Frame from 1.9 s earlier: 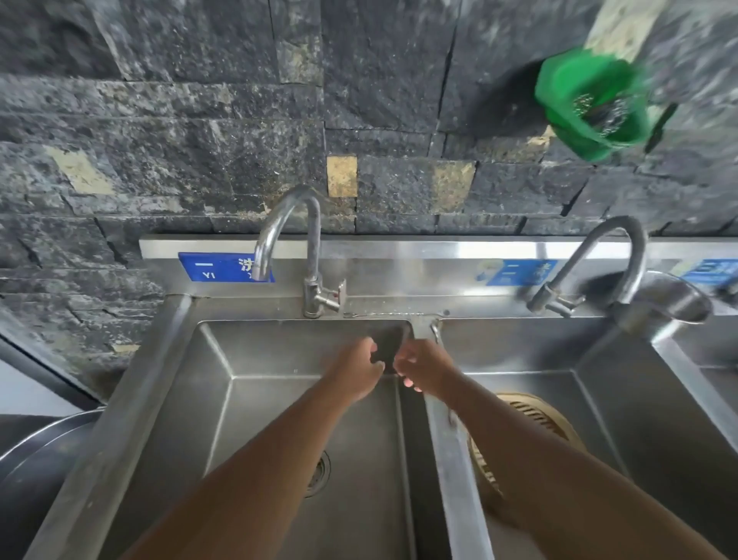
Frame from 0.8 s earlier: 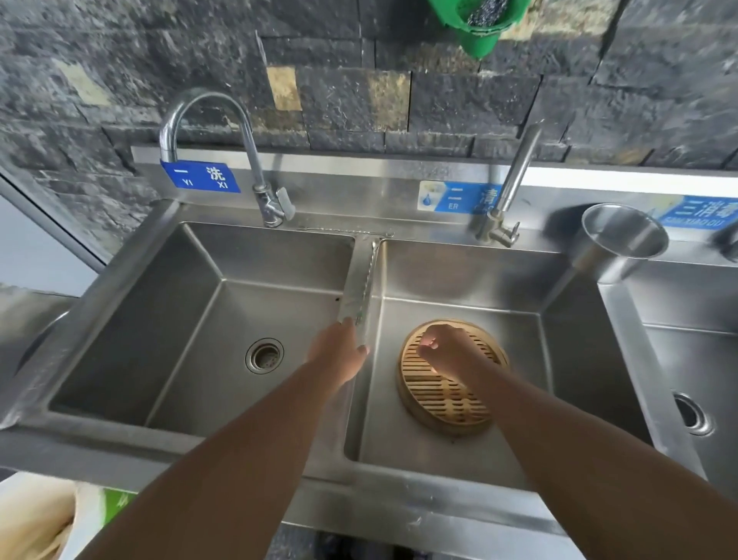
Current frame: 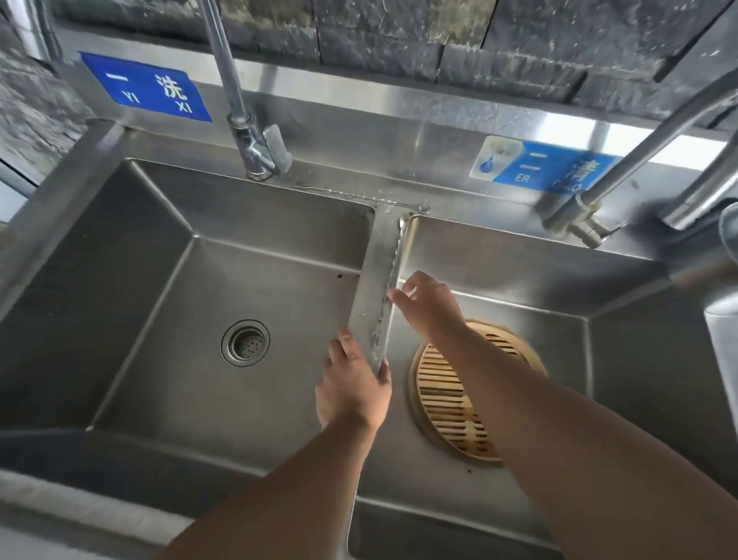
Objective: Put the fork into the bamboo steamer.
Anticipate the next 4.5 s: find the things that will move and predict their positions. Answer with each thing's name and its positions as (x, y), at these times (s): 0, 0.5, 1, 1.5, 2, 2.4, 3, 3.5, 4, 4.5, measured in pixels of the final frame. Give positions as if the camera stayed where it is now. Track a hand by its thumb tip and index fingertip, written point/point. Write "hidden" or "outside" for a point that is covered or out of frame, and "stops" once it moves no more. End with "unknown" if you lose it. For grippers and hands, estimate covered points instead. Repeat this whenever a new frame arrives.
long twisted metal fork with spoon end: (390, 281) (402, 277) (452, 344) (482, 385) (487, 390) stops
left hand: (384, 360)/(339, 331) (382, 359)/(337, 322) (399, 320)/(346, 276) (384, 319)/(349, 284) stops
right hand: (389, 288)/(403, 294) (402, 286)/(406, 299) (449, 348)/(450, 358) (482, 392)/(481, 399) (483, 394)/(483, 401) (484, 393)/(487, 406) (487, 392)/(488, 403) (487, 394)/(490, 407) stops

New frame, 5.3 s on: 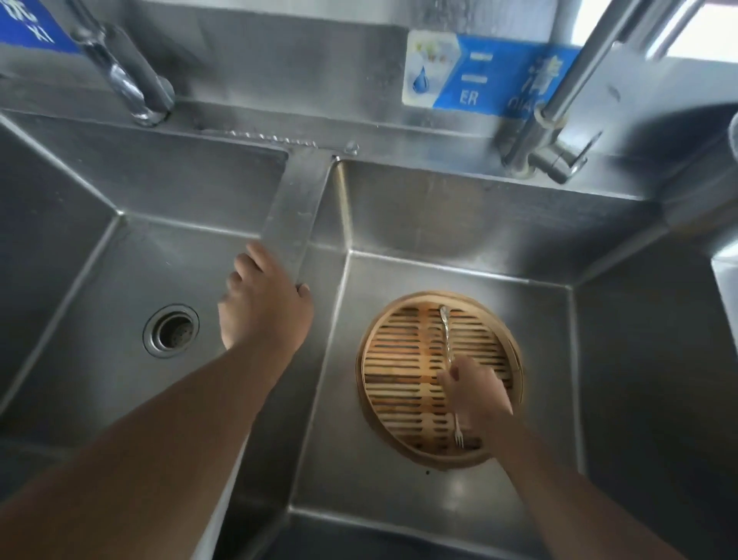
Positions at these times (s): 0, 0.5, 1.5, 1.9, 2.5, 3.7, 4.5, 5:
long twisted metal fork with spoon end: (450, 372) (444, 354) stops
long twisted metal fork with spoon end: (277, 140) (277, 140) (274, 146) (338, 192) (414, 365) (423, 366) stops
left hand: (302, 289)/(249, 248) (302, 285)/(248, 248) (309, 311)/(258, 274) (300, 282)/(246, 245) (301, 285)/(249, 246) stops
right hand: (443, 370)/(450, 382) (331, 200)/(333, 199) (294, 137)/(290, 140) (347, 187)/(345, 194) (415, 352)/(413, 350) (433, 360)/(425, 350) (434, 362)/(428, 353) (429, 357)/(427, 355)

